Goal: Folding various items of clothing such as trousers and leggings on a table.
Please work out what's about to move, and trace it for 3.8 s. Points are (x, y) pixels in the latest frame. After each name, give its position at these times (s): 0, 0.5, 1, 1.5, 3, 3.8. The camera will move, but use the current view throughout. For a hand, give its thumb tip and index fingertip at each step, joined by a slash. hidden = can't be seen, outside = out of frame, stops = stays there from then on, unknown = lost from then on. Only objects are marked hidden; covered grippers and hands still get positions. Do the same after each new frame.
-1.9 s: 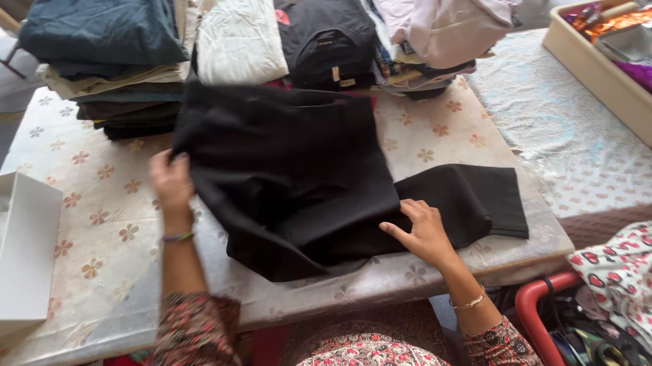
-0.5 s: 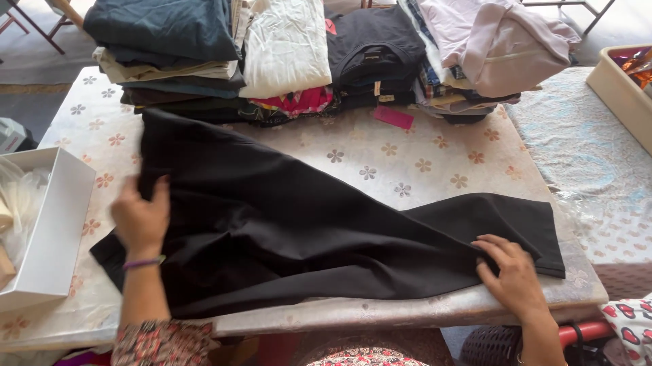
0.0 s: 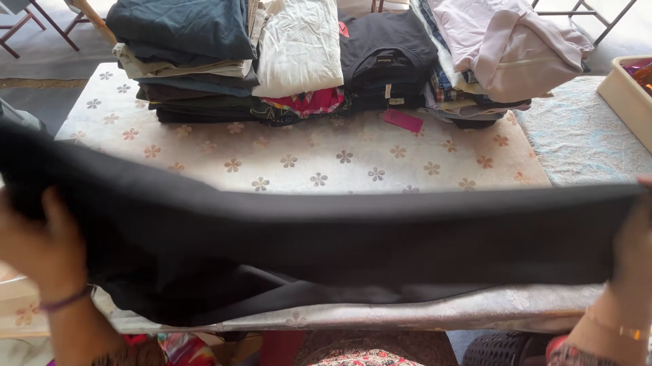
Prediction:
black trousers: (306, 239) (308, 217) (307, 214) (306, 213) (299, 216) (303, 221)
left hand: (59, 202)/(38, 195) (172, 174)/(131, 168) (139, 185)/(135, 183) (194, 181)/(179, 164) (217, 177)/(190, 162) (234, 173)/(211, 156)
right hand: (630, 193)/(624, 186) (497, 172)/(524, 167) (511, 174)/(525, 171) (512, 163)/(517, 151) (457, 160)/(474, 142) (450, 166)/(465, 147)

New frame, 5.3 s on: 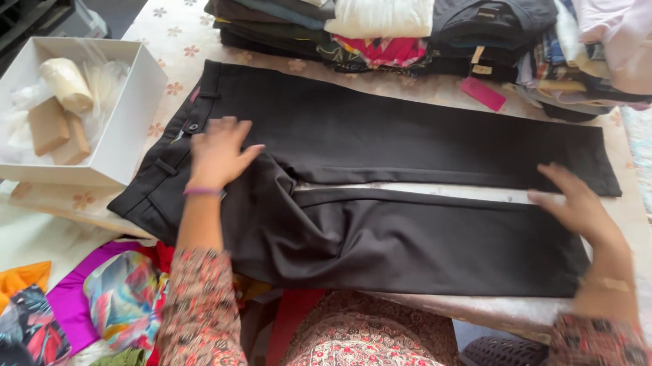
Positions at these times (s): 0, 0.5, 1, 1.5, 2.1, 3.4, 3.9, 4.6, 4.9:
black trousers: (346, 181) (359, 192) (344, 195) (385, 154) (356, 141) (354, 147) (370, 162) (365, 164) (359, 163)
left hand: (254, 145)/(238, 119) (167, 210)/(132, 202) (127, 199)/(110, 192) (144, 58)/(128, 51) (304, 185)/(301, 164) (266, 202)/(269, 182) (215, 170)/(206, 161) (186, 125)/(158, 119) (306, 143)/(293, 113)
right hand: (536, 195)/(547, 165) (580, 277)/(603, 279) unknown

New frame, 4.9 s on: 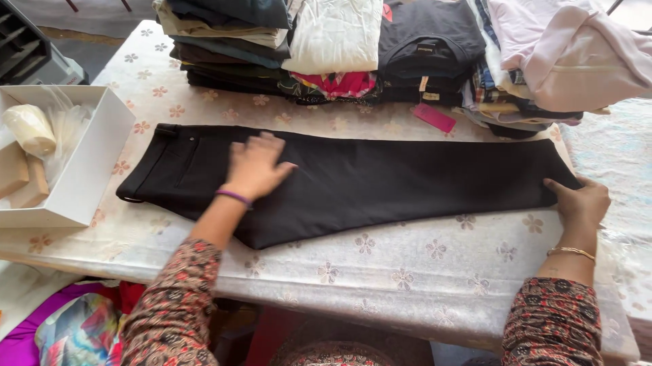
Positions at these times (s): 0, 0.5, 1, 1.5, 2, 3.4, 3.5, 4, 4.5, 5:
black trousers: (341, 183) (325, 185) (286, 187) (286, 187) (323, 187) (332, 197) (334, 196) (328, 189) (332, 194) (344, 198)
left hand: (289, 166)/(275, 139) (358, 169)/(350, 146) (351, 176)/(348, 153) (316, 178)/(318, 155) (341, 175)/(342, 152) (305, 175)/(315, 157) (292, 172)/(298, 149) (265, 178)/(267, 173) (309, 168)/(296, 137) (284, 188)/(278, 175)
right hand: (545, 182)/(566, 183) (546, 158)/(562, 146) (420, 187)/(426, 158) (426, 183)/(437, 165) (470, 180)/(469, 146) (383, 187)/(376, 148) (385, 186)/(375, 155) (364, 198)/(358, 189) (328, 199)/(323, 170) (379, 166)/(391, 155)

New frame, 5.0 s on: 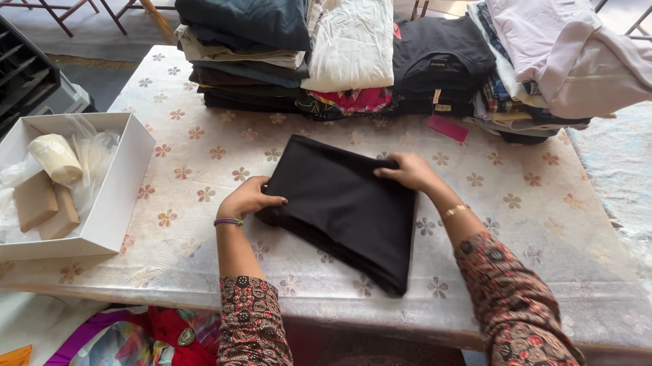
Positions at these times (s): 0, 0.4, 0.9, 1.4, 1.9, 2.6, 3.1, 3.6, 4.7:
black trousers: (344, 208) (331, 216) (332, 204) (345, 212) (319, 220) (238, 8) outside outside outside
left hand: (286, 202)/(279, 189) (301, 159)/(303, 143) (296, 212)/(280, 212) (337, 256)/(320, 239) (287, 238)/(275, 218) (196, 17)/outside outside unknown
right hand: (377, 175)/(387, 164) (400, 242)/(394, 239) (382, 206)/(379, 199) (374, 176)/(369, 161) (357, 210)/(360, 195) (313, 14)/outside outside (276, 26)/outside (286, 51)/(267, 20)

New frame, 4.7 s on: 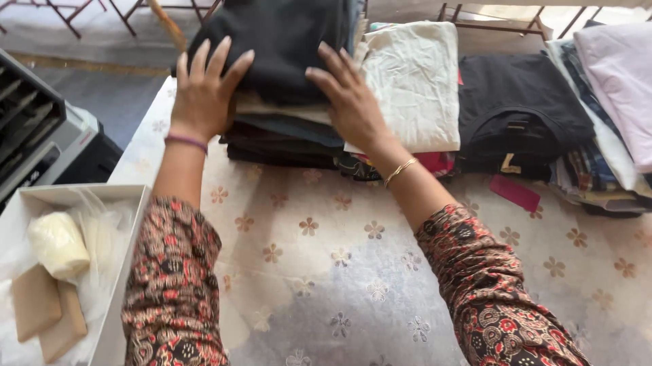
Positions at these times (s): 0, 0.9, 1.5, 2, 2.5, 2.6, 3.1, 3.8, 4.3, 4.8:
black trousers: (280, 51) (278, 81) stops
white heart-print pants: hidden hidden outside outside outside outside outside outside outside (404, 261)
left hand: (232, 77)/(249, 52) (291, 259)/(278, 228) (291, 282)/(277, 250) (300, 284)/(286, 254) (307, 283)/(293, 254) (310, 282)/(297, 253) (422, 334)/(422, 305) (411, 279)/(412, 272) (87, 228)/(88, 224) (155, 160)/(154, 158)
right hand: (331, 100)/(310, 68) (462, 318)/(455, 280) outside outside unknown

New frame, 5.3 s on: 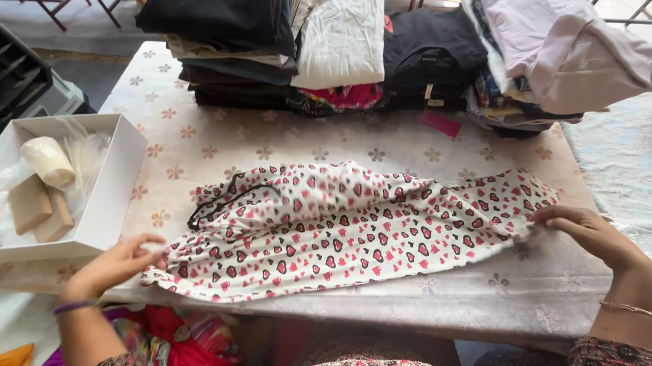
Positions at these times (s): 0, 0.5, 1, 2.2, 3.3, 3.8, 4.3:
white heart-print pants: (341, 229) (345, 229) (348, 232) (350, 198) (337, 202) (343, 203) (349, 203)
left hand: (158, 242)/(158, 239) (237, 171)/(224, 175) (186, 177)/(183, 167) (196, 138)/(194, 130) (283, 213)/(277, 221) (304, 200)/(300, 191) (285, 198)/(286, 198)
right hand: (545, 221)/(533, 218) (481, 231)/(481, 214) (557, 196)/(557, 192) (518, 144)/(527, 145) (504, 253)/(494, 232) (529, 174)/(546, 179) (555, 177)/(563, 175)

